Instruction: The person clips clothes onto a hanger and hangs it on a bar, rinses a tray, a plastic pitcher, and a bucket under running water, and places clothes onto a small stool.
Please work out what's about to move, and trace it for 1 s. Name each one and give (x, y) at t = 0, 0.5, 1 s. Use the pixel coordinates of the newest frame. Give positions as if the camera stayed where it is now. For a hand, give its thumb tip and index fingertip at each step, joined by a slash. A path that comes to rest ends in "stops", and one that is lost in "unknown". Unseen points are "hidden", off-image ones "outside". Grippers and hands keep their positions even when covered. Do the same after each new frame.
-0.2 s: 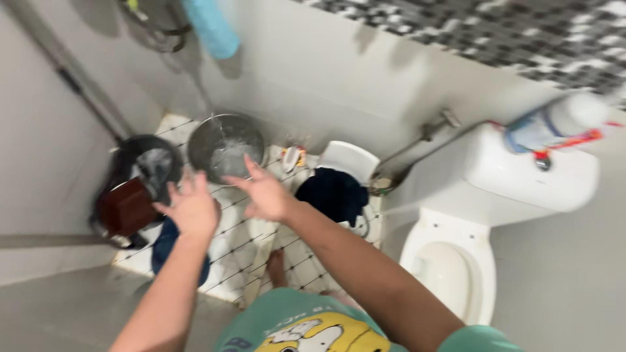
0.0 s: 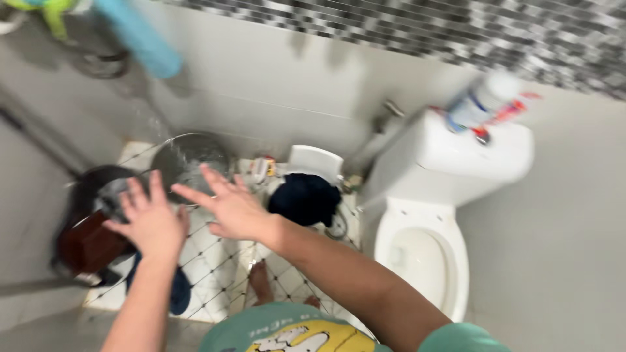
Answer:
left hand: (185, 212)/(154, 173) (212, 208)/(193, 165) (214, 194)/(200, 154)
right hand: (211, 231)/(176, 187) (245, 226)/(211, 188) (243, 287)/(259, 299)

